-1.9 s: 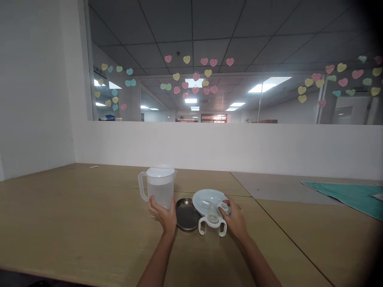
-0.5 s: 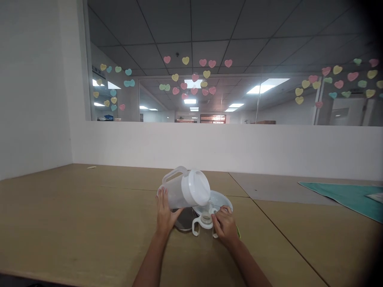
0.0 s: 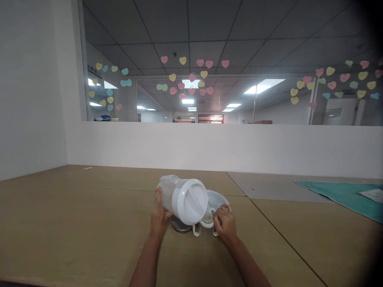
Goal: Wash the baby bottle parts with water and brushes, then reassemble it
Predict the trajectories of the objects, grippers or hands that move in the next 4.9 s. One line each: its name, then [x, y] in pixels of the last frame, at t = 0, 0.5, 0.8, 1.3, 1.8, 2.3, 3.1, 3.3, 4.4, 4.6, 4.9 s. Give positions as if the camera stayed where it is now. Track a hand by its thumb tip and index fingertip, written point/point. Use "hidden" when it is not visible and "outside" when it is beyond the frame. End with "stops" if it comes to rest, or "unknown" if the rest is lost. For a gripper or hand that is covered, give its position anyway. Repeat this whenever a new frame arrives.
translucent plastic pitcher with lid: [182, 199] [168, 187] [159, 189] [156, 192] stops
yellow sponge brush with green handle: hidden hidden hidden hidden hidden hidden hidden hidden [226, 195] [237, 199] [236, 189]
white screw ring: [226, 206] [227, 207] [227, 208] [212, 211] [212, 211] [212, 211] [218, 206] [215, 208] stops
left hand: [173, 205]/[161, 191] [170, 201]/[150, 191] [165, 200]/[145, 197] [171, 200]/[163, 194] [204, 208]/[209, 208] [204, 211]/[205, 209] [212, 214]/[217, 205] [211, 215]/[215, 204] [199, 191]/[202, 194] [197, 192]/[199, 195] [198, 197]/[196, 197]
right hand: [215, 213]/[217, 223] [215, 213]/[217, 223] [215, 213]/[216, 222] [229, 207]/[227, 205] [226, 213]/[223, 211] [227, 213]/[224, 210] [227, 212]/[224, 211] [227, 212]/[224, 212] [229, 212]/[225, 211] [232, 213]/[232, 206] [239, 210]/[240, 201]

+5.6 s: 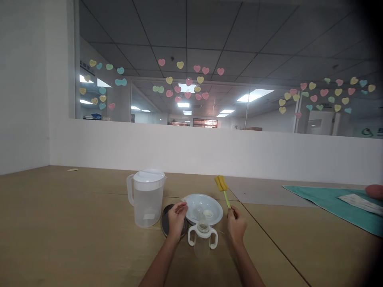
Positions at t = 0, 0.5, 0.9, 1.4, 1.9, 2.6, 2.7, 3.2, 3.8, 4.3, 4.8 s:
yellow sponge brush with green handle: [222, 186] [220, 190] [229, 187] [224, 188] [254, 190] [199, 199] [194, 204] [196, 202] [207, 195] [205, 202] [203, 202]
clear bottle straw with weighted end: [185, 205] [187, 210] [188, 209] [187, 210] [187, 207] [186, 206] [184, 206] [181, 203] [172, 200] [183, 210] [167, 215]
left hand: [188, 206]/[186, 204] [190, 209]/[190, 208] [191, 209]/[190, 209] [190, 209]/[190, 209] [190, 209]/[189, 205] [190, 208]/[190, 206] [190, 208]/[190, 206] [184, 203]/[182, 200] [174, 200]/[167, 194] [184, 211]/[186, 208] [193, 210]/[193, 205]
right hand: [230, 209]/[227, 207] [219, 211]/[222, 221] [220, 214]/[228, 220] [226, 214]/[226, 214] [235, 205]/[235, 204] [218, 206]/[219, 216] [214, 208]/[218, 217] [215, 207]/[218, 216] [224, 205]/[225, 212] [225, 205]/[225, 213] [225, 206]/[225, 215]

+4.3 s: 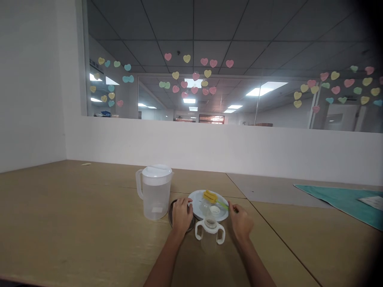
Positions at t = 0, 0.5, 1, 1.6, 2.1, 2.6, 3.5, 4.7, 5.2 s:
yellow sponge brush with green handle: [211, 198] [210, 198] [212, 192] [208, 195] [199, 201] [207, 196] [213, 190] [204, 200] [207, 199]
clear bottle straw with weighted end: [189, 204] [178, 214] stops
clear dome bottle cap: hidden [201, 202] [201, 198] [200, 189] [190, 200] [181, 205] [182, 201] stops
left hand: [190, 205]/[193, 203] [199, 205]/[199, 200] [201, 202]/[199, 195] [197, 187]/[199, 185] [192, 197]/[191, 191] [181, 205]/[182, 197] [203, 205]/[205, 206] [181, 202]/[182, 202] [185, 201]/[187, 201]
right hand: [232, 202]/[232, 209] [232, 202]/[231, 211] [236, 202]/[233, 210] [234, 203]/[233, 213] [227, 202]/[226, 211] [234, 201]/[232, 210] [240, 202]/[235, 210] [230, 200]/[232, 213] [235, 201]/[234, 211]

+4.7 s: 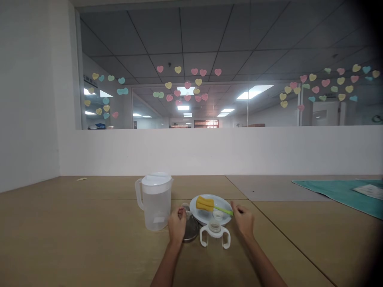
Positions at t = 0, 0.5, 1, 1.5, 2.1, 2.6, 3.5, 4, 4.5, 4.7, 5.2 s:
yellow sponge brush with green handle: [206, 205] [210, 203] [210, 210] [218, 206] [215, 211] [207, 213] [214, 203] [214, 201] [211, 200] [212, 204] [210, 206]
white screw ring: [218, 214] [218, 214] [218, 214] [218, 214] hidden hidden hidden hidden [201, 205] [200, 202] [185, 215]
left hand: [183, 209]/[185, 209] [188, 208]/[190, 207] [180, 215]/[183, 215] [179, 215]/[182, 212] [186, 211]/[189, 207] [204, 220]/[209, 217] [215, 214]/[211, 217] [214, 214]/[210, 222] [200, 207]/[202, 210] [197, 207]/[199, 208] [180, 209]/[184, 212]
right hand: [232, 202]/[236, 216] [238, 202]/[238, 213] [234, 205]/[237, 214] [239, 203]/[242, 212] [239, 207]/[239, 213] [235, 208]/[233, 216] [242, 205]/[240, 212] [242, 205]/[239, 213] [239, 206]/[239, 215] stops

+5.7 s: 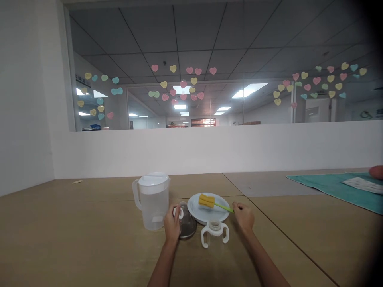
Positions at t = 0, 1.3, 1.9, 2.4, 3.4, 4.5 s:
yellow sponge brush with green handle: [208, 202] [208, 203] [209, 201] [209, 201] [210, 197] [203, 216]
clear baby bottle with white handles: [215, 231] [215, 231] [215, 231] [217, 228] [195, 217] [198, 215]
white screw ring: [179, 213] [182, 220] [188, 222] stops
left hand: [179, 206]/[180, 206] [180, 213]/[181, 214] [195, 218]/[197, 211] [220, 235]/[215, 213] [202, 218]/[188, 203] [199, 219]/[212, 210]
right hand: [235, 203]/[234, 212] [235, 203]/[234, 212] [236, 203]/[234, 212] [236, 202]/[234, 211] [236, 202]/[238, 212] [226, 203]/[228, 215]

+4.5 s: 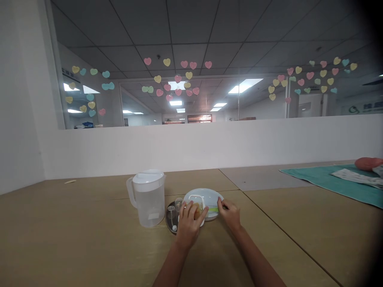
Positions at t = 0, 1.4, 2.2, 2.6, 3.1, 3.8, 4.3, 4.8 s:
yellow sponge brush with green handle: [199, 211] [218, 192] stops
clear baby bottle with white handles: [194, 211] [209, 224] stops
clear bottle straw with weighted end: [172, 216] [172, 216] hidden hidden [177, 200] [185, 201] [191, 205] [194, 204]
left hand: [194, 215]/[207, 205] [213, 232]/[208, 213] [181, 209]/[175, 213] [182, 209]/[177, 215] [178, 204]/[179, 201] [183, 203]/[183, 198] [193, 202]/[196, 200] [194, 205]/[196, 202]
right hand: [221, 198]/[223, 209] [223, 197]/[222, 204] [220, 197]/[222, 193] [213, 200]/[214, 197] [212, 203]/[212, 207] [215, 205]/[212, 205] [232, 191]/[232, 191] [229, 188]/[226, 191]

